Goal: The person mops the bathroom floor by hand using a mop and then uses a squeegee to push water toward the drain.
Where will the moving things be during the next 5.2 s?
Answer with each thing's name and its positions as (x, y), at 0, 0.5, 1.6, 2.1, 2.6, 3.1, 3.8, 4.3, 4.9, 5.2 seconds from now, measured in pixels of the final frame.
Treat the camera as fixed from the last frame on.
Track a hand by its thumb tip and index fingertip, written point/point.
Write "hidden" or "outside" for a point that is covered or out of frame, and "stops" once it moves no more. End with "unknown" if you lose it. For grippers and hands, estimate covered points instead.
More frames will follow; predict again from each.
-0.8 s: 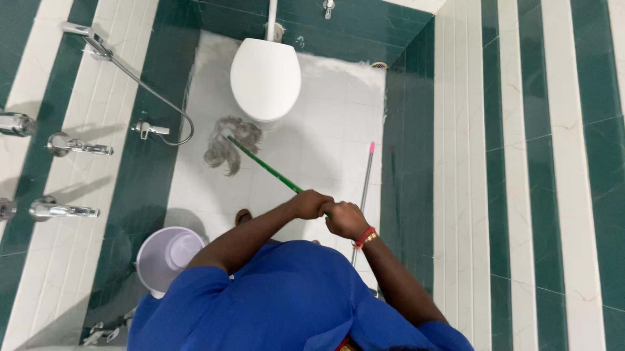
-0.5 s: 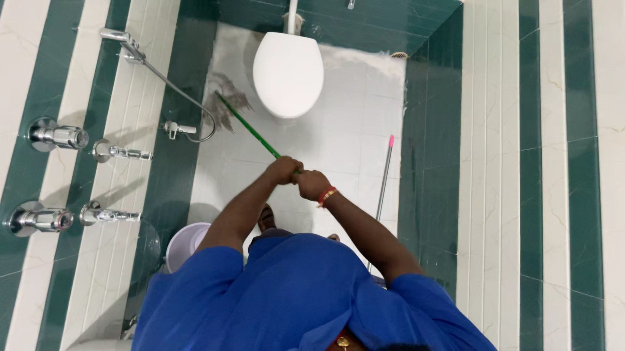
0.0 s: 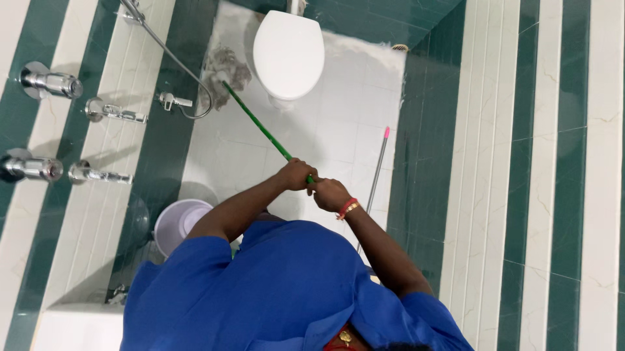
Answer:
string mop with green handle: (254, 119) (304, 173) (244, 99) (283, 154) (348, 209) (337, 155) (340, 109) (361, 180) (370, 198) (376, 165)
left hand: (313, 188)/(313, 181) (383, 237)/(389, 229) (277, 154)/(278, 145) (333, 211)/(341, 210) (394, 280)/(400, 280) (356, 222)/(363, 226) (341, 174)/(352, 166) (373, 260)/(380, 256) (371, 259)/(370, 255) (367, 211)/(367, 208)
right hand: (319, 193)/(312, 194) (395, 246)/(389, 240) (276, 164)/(271, 161) (345, 233)/(340, 225) (417, 293)/(413, 284) (371, 231)/(368, 224) (351, 181)/(347, 174) (389, 277)/(390, 264) (396, 261)/(389, 273) (379, 203)/(376, 211)

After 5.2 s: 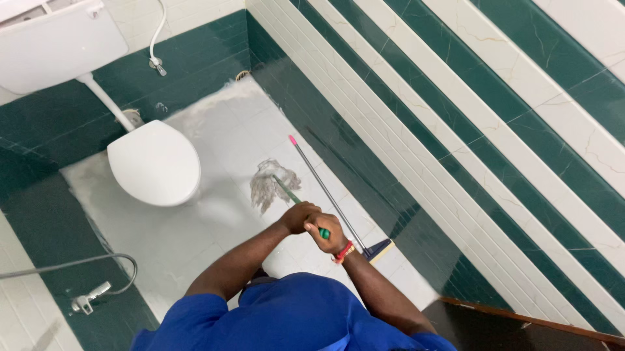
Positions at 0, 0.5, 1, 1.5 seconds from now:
string mop with green handle: (287, 191) (277, 151) (304, 195) (322, 230)
left hand: (319, 222)/(317, 219) (293, 191)/(296, 175) (339, 238)/(341, 231) (371, 267)/(371, 263)
right hand: (307, 224)/(312, 230) (273, 205)/(285, 204) (338, 250)/(348, 255) (370, 272)/(380, 280)

